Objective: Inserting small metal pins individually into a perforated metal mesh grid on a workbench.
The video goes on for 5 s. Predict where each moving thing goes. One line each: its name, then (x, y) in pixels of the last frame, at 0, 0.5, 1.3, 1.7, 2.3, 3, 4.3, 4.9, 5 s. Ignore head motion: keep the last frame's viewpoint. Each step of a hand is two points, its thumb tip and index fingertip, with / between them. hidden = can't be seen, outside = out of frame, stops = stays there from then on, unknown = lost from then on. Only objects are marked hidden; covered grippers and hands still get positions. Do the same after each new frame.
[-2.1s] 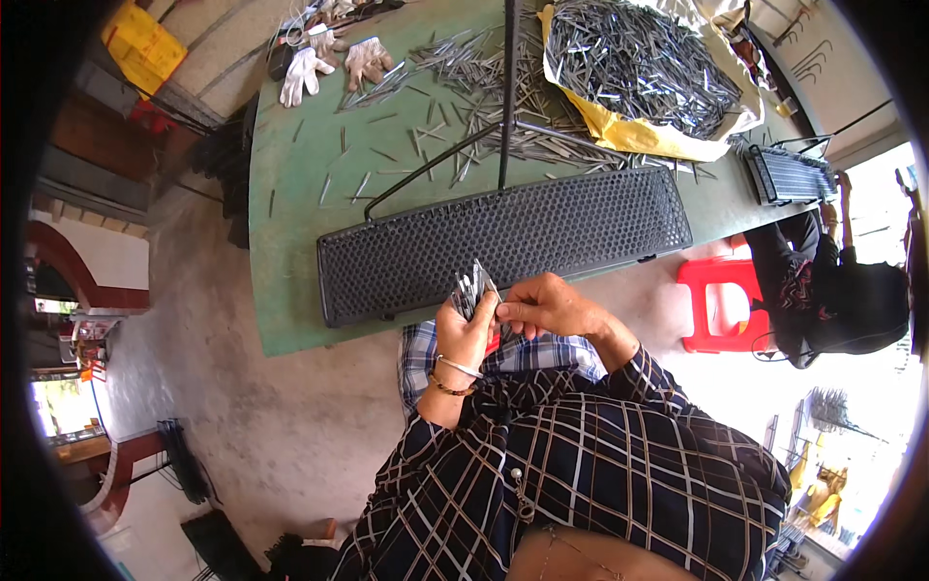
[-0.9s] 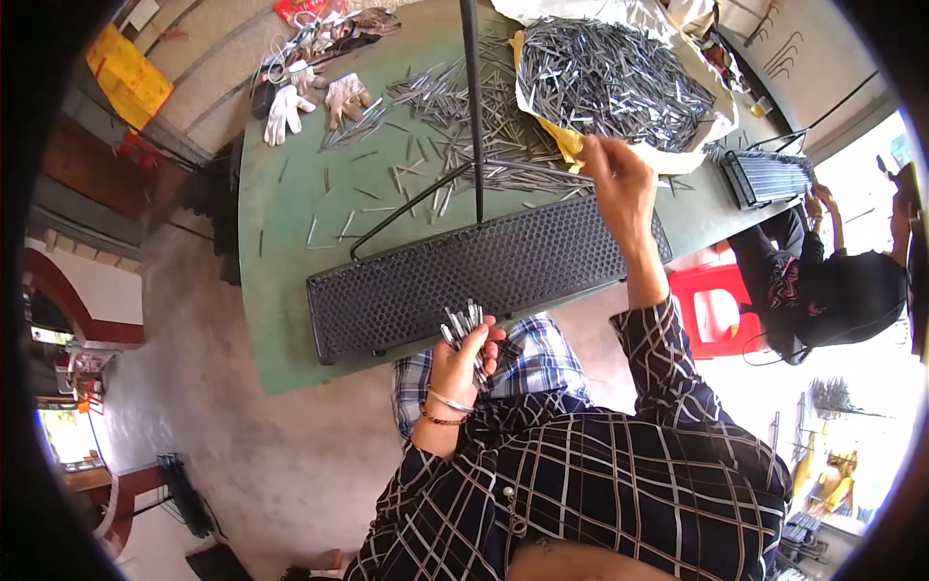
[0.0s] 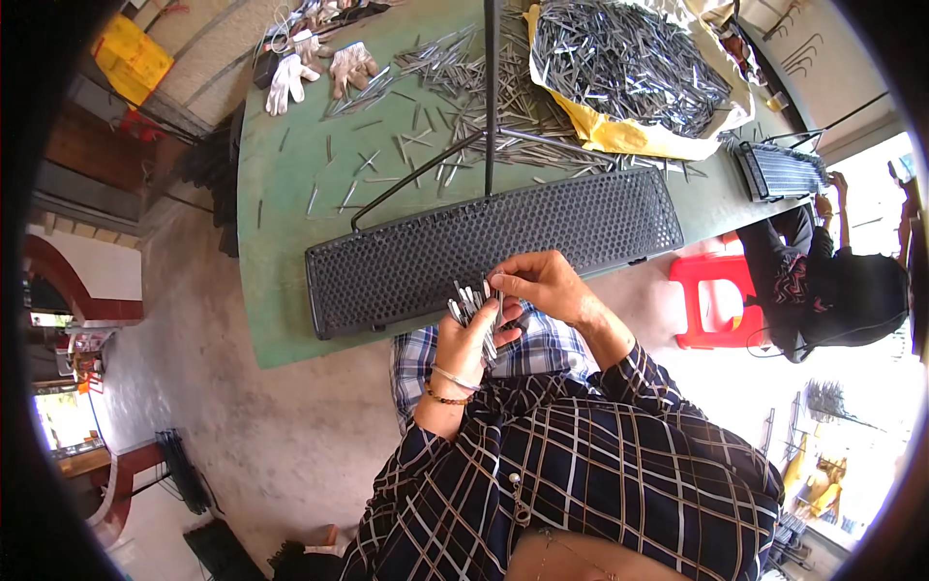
small metal pin: (499, 302) (499, 191) hidden hidden hidden hidden hidden hidden hidden
right hand: (498, 281)/(492, 282) (508, 185)/(505, 175) (500, 198)/(498, 186) (500, 197)/(498, 186) (495, 202)/(494, 188) (497, 199)/(499, 189) (512, 198)/(508, 187) (515, 203)/(513, 187) (522, 208)/(521, 192)

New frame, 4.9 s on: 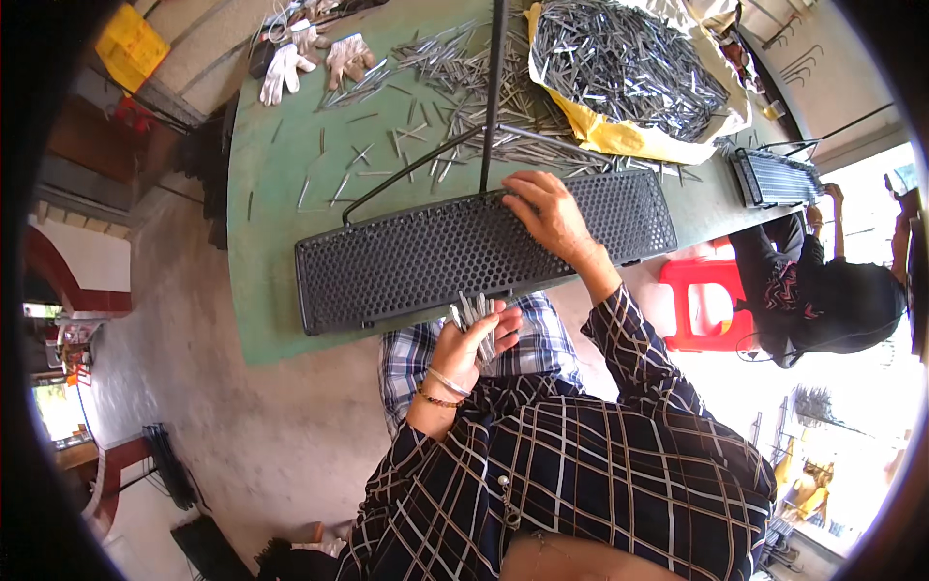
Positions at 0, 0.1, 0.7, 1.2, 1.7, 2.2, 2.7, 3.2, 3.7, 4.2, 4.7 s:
small metal pin: hidden hidden (488, 298) (529, 188) hidden hidden hidden hidden hidden hidden hidden
small metal pin: hidden hidden hidden hidden hidden hidden hidden hidden (483, 290) (537, 180) hidden
right hand: (513, 202)/(511, 185) (520, 207)/(520, 191) (493, 289)/(496, 292) (539, 175)/(536, 171) (537, 179)/(538, 171) (530, 189)/(528, 179) (527, 191)/(524, 181) (533, 184)/(532, 175) (490, 272)/(493, 264) (547, 180)/(549, 164) (540, 192)/(537, 181)

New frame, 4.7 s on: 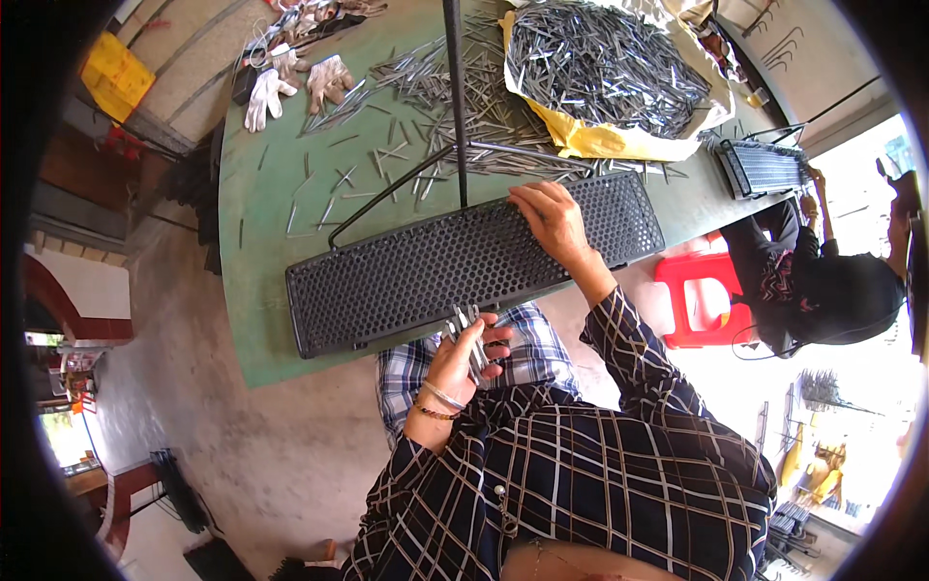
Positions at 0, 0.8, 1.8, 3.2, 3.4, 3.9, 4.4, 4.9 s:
small metal pin: hidden (474, 308) (517, 191) hidden hidden hidden hidden hidden
small metal pin: hidden hidden hidden (480, 309) (488, 304) (540, 184) hidden hidden
right hand: (519, 203)/(515, 191) (482, 299)/(479, 298) (532, 191)/(530, 180) (482, 296)/(484, 285) (488, 285)/(490, 286) (549, 186)/(548, 178) (542, 189)/(541, 181) (542, 196)/(541, 185)

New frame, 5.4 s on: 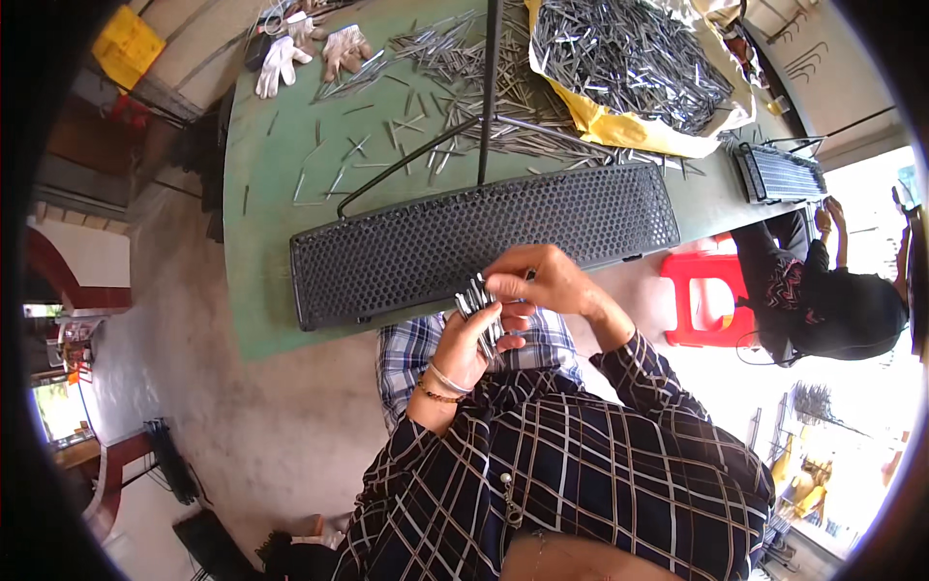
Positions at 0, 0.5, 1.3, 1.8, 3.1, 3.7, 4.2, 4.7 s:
bundle of small metal pins: (476, 302) (451, 307) (375, 319) (268, 324) (285, 289) (300, 264) (305, 254) (276, 282)
small metal pin: hidden (477, 290) (390, 299) (306, 233) hidden hidden hidden hidden
left hand: (494, 303)/(514, 295) (472, 301)/(489, 294) (386, 310)/(407, 300) (263, 311)/(277, 304) (286, 282)/(296, 282) (307, 276)/(294, 274) (316, 261)/(301, 261) (280, 285)/(284, 286)
right hand: (497, 286)/(494, 276) (477, 277)/(477, 278) (388, 285)/(391, 282) (304, 228)/(306, 220) (303, 239)/(304, 232) (290, 400)/(301, 375) (298, 399)/(304, 381) (274, 336)/(273, 327)

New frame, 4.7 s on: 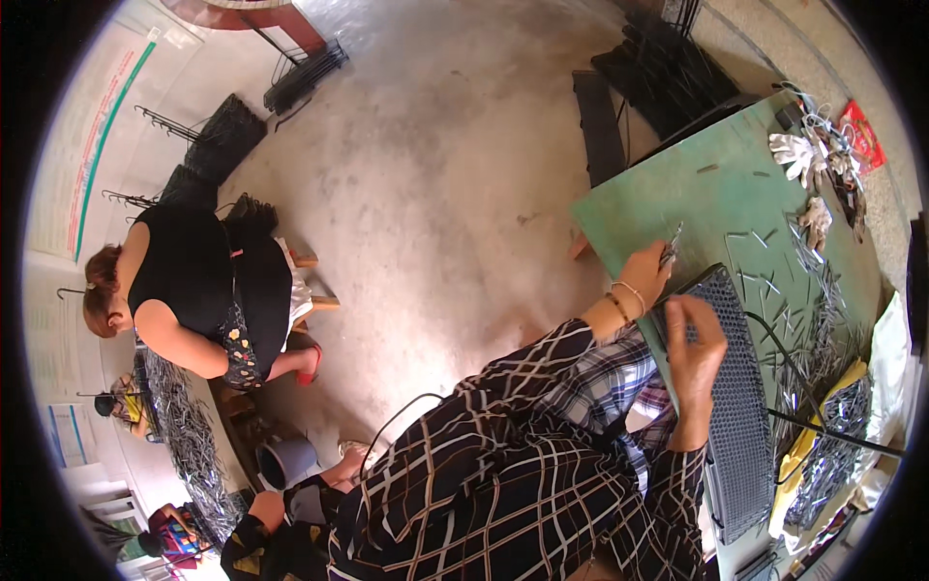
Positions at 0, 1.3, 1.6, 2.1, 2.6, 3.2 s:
bundle of small metal pins: (671, 250) (654, 360) (657, 359) (664, 351) (659, 341) (657, 343)
small metal pin: hidden hidden hidden (683, 336) (684, 345) (744, 297)
left hand: (672, 258)/(666, 257) (663, 379)/(665, 387) (669, 376)/(669, 385) (681, 362)/(685, 368) (679, 351)/(681, 356) (675, 351)/(678, 356)
right hand: (674, 308)/(679, 303) (741, 290)/(747, 283) (729, 294)/(737, 286) (689, 346)/(682, 344) (699, 341)/(690, 337) (747, 306)/(749, 298)

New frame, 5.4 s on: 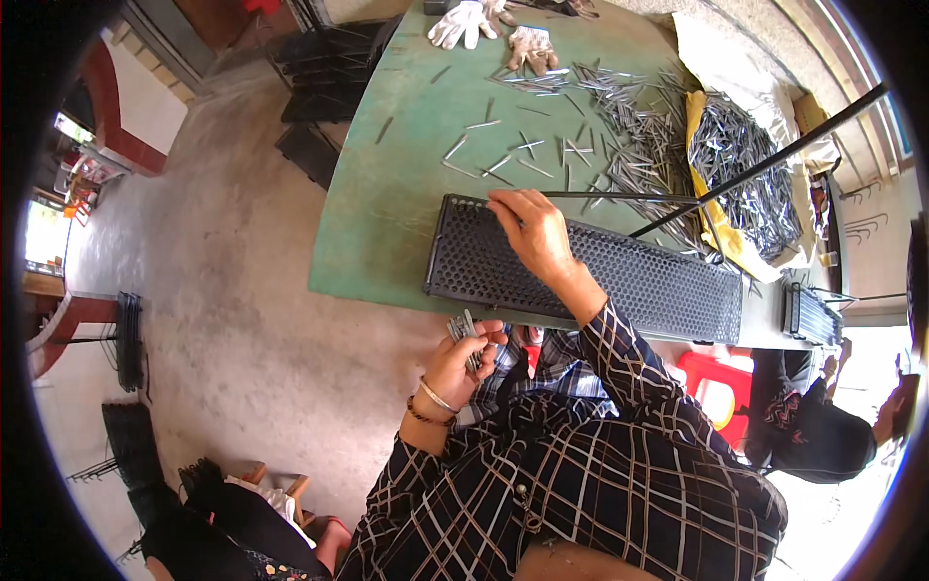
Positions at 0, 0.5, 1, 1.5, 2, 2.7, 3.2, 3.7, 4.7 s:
bundle of small metal pins: (464, 334) (467, 338) (464, 326) (463, 325) (459, 319) (456, 327) (456, 329) (462, 326) (484, 345)
small metal pin: hidden hidden hidden (477, 311) (498, 211) hidden hidden hidden hidden
small metal pin: hidden hidden hidden hidden hidden hidden hidden (482, 307) (522, 208)
left hand: (483, 338)/(499, 324) (478, 334)/(496, 335) (485, 328)/(500, 323) (484, 319)/(497, 314) (477, 310)/(492, 303) (475, 323)/(488, 312) (475, 326)/(489, 315) (483, 324)/(497, 311) (508, 343)/(518, 329)
right hand: (497, 208)/(498, 197) (497, 208)/(498, 196) (475, 253)/(476, 243) (479, 301)/(475, 296) (507, 222)/(502, 212) (503, 214)/(504, 197) (503, 217)/(502, 197) (481, 293)/(481, 284) (531, 212)/(533, 201)

